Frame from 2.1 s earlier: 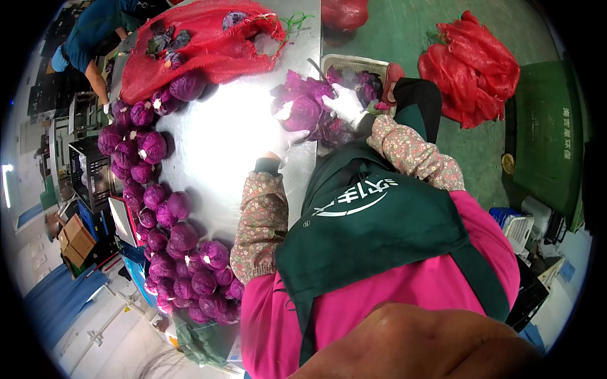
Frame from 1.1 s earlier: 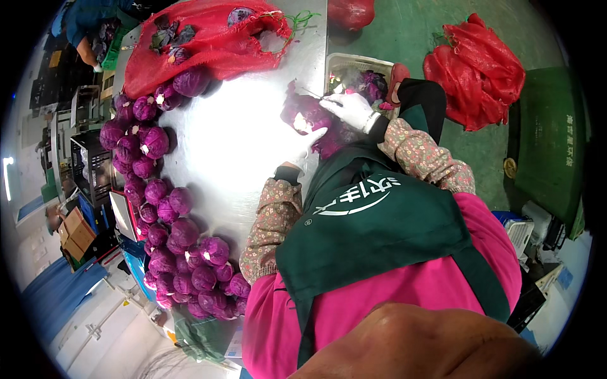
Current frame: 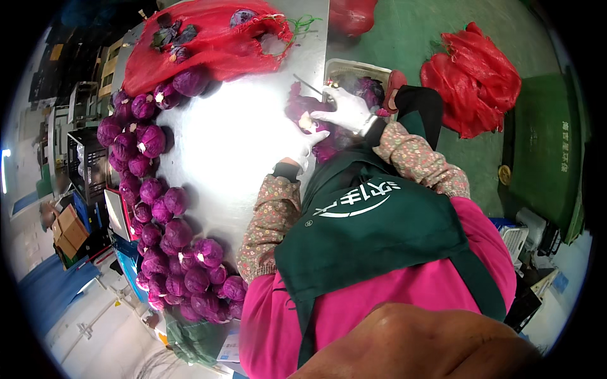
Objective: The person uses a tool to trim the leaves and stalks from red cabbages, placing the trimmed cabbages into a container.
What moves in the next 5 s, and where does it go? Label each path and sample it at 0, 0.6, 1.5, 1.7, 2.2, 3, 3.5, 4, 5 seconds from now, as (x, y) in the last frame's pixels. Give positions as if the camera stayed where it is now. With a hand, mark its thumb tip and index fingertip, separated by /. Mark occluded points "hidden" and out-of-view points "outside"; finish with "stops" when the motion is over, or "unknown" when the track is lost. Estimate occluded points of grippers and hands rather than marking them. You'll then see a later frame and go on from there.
red cabbage: (308, 116) (308, 118) (293, 142) (295, 138) (303, 128) (307, 126) (309, 120) (305, 122) (309, 129)
small trimming knife: (312, 87) (301, 99) (286, 116) (294, 114) (316, 108) (318, 102) (319, 99) (312, 102) (298, 109)
left hand: (324, 140)/(301, 119) (321, 142)/(300, 128) (296, 146)/(282, 137) (293, 140)/(285, 131) (295, 129)/(299, 123) (303, 136)/(290, 122) (316, 143)/(292, 107) (313, 142)/(293, 124) (314, 149)/(289, 120)
right hand: (317, 114)/(325, 97) (338, 86)/(342, 91) (296, 124)/(301, 120) (328, 104)/(330, 103) (322, 139)/(323, 107) (354, 100)/(359, 88) (325, 133)/(329, 99) (350, 104)/(347, 98) (323, 126)/(316, 113)

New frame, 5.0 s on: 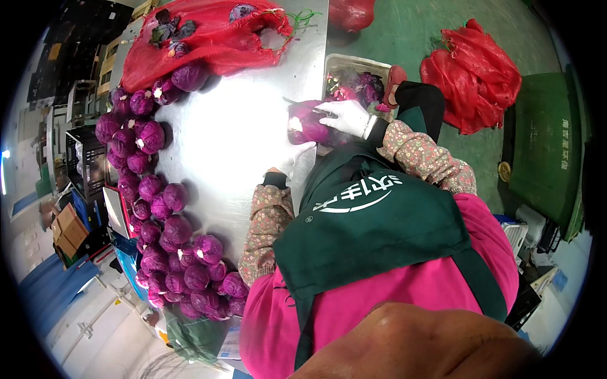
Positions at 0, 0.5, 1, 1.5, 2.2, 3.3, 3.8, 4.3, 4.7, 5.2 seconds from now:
red cabbage: (309, 123) (304, 122) (302, 124) (300, 123) (293, 115) (291, 121) (293, 122) (287, 135) (292, 134) (303, 132)
small trimming knife: (298, 103) (313, 87) (295, 100) (322, 87) (312, 66) (285, 94) (306, 90) (312, 106) (309, 104) (314, 104)
left hand: (314, 144)/(288, 114) (308, 144)/(288, 116) (304, 145)/(286, 113) (299, 144)/(287, 117) (283, 124)/(280, 114) (275, 128)/(291, 122) (279, 131)/(287, 125) (304, 143)/(296, 127) (290, 139)/(300, 130) (280, 134)/(303, 127)
right hand: (323, 120)/(316, 107) (327, 106)/(320, 92) (317, 115)/(317, 105) (333, 104)/(324, 83) (311, 91)/(312, 90) (303, 122)/(312, 107) (318, 106)/(322, 102) (318, 111)/(320, 115) (307, 121)/(311, 123) (318, 121)/(325, 117)

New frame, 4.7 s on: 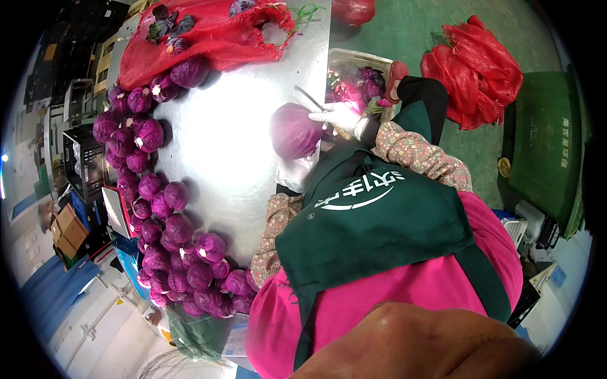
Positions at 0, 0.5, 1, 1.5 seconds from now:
red cabbage: (296, 131) (307, 129) (311, 125) (315, 128)
small trimming knife: (312, 100) (318, 100) (364, 68) (325, 100)
left hand: (294, 136)/(304, 126) (283, 131)/(307, 124) stops
right hand: (311, 118)/(315, 120) (322, 118)/(329, 114) (351, 83)/(359, 81) (325, 97)/(331, 104)

